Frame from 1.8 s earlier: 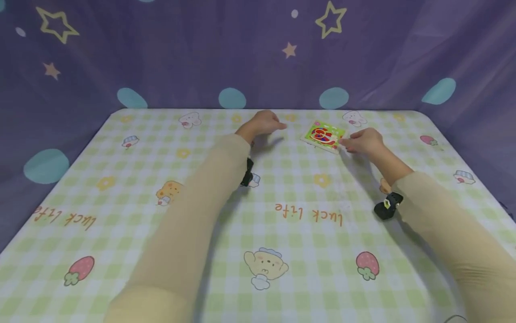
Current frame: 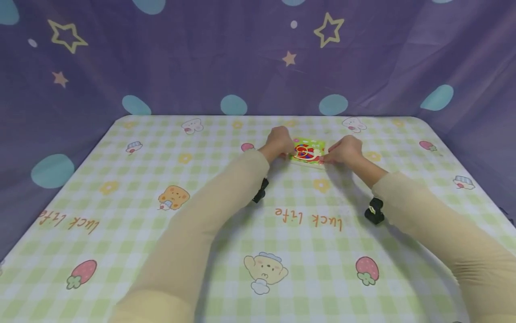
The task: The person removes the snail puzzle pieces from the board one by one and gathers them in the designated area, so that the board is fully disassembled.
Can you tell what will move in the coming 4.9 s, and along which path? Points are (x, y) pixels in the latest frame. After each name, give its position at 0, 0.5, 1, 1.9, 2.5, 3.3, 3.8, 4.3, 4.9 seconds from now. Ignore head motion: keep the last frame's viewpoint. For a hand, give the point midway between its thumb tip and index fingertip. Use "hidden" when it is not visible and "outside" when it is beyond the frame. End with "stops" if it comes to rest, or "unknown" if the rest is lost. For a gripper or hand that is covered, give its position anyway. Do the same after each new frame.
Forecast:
wooden snail puzzle board: (308, 153) (295, 161) (286, 172) (276, 193) stops
green puzzle piece with pink flower: (297, 142) (284, 151) (273, 160) (262, 180) stops
green puzzle piece with red tab: (309, 144) (296, 152) (286, 161) (276, 181) stops
green puzzle piece with white cloud: (320, 145) (307, 153) (298, 162) (288, 180) stops
red and green shell puzzle piece: (298, 150) (285, 159) (275, 170) (265, 191) stops
left hand: (285, 149) (271, 159) (261, 172) (250, 197) (250, 201) (252, 187) (254, 183) (255, 179) (256, 177)
right hand: (319, 156) (309, 164) (301, 173) (292, 194) (293, 197) (278, 196) (269, 202) stops

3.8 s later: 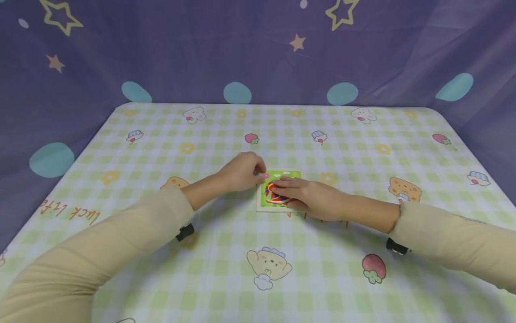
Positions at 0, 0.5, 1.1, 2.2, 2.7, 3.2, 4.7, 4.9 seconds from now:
green puzzle piece with pink flower: (266, 177) (267, 176) (267, 175) (234, 157) (222, 151) (213, 153) (206, 161) (206, 161)
left hand: (259, 176) (259, 173) (261, 170) (225, 150) (215, 147) (204, 147) (211, 149) (231, 154)

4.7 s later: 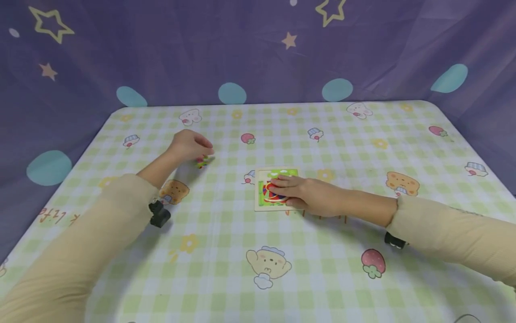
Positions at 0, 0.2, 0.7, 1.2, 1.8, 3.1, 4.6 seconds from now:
green puzzle piece with red tab: (277, 175) (277, 175) (277, 175) (278, 176) (277, 175) (277, 174) (265, 169)
left hand: (206, 150) (227, 155) (265, 175) (268, 174) (267, 172) (267, 172) (253, 166)

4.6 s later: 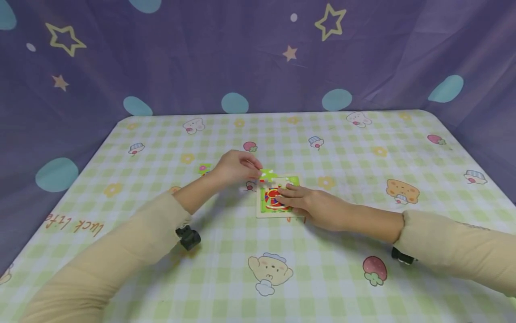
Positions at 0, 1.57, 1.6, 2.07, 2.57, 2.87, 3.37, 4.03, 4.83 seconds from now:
green puzzle piece with red tab: (267, 175) (223, 167) stops
left hand: (255, 172) (213, 161) (212, 161) (213, 162) (211, 164) (213, 164) stops

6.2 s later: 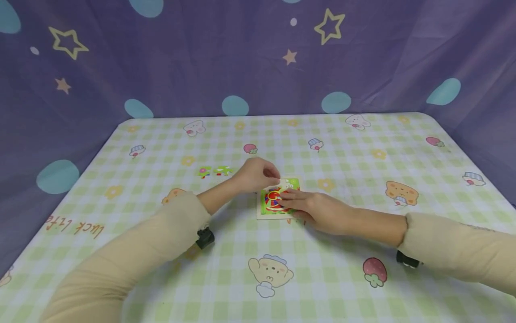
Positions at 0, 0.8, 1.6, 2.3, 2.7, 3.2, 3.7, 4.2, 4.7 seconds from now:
green puzzle piece with white cloud: (293, 184) (294, 183) (294, 184) (294, 183) (294, 183) (291, 176) (264, 168) (247, 170) (246, 171)
left hand: (273, 181) (286, 181) (286, 180) (286, 179) (285, 179) (282, 170) (255, 161) (239, 165) (238, 165)

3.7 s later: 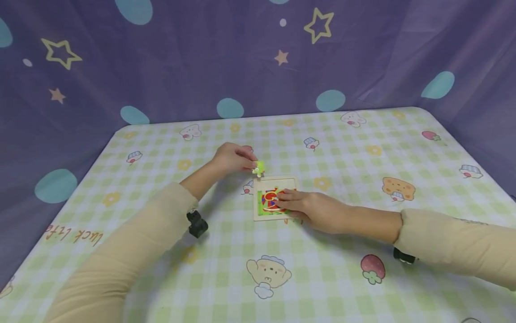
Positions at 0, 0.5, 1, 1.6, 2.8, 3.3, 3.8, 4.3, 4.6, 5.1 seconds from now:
green puzzle piece with white cloud: (259, 169) (242, 171) (242, 172) (242, 171) hidden hidden (241, 170) stops
left hand: (250, 163) (235, 167) (234, 167) (235, 167) (256, 197) (256, 196) (254, 199) (254, 201) (254, 201) (255, 196)

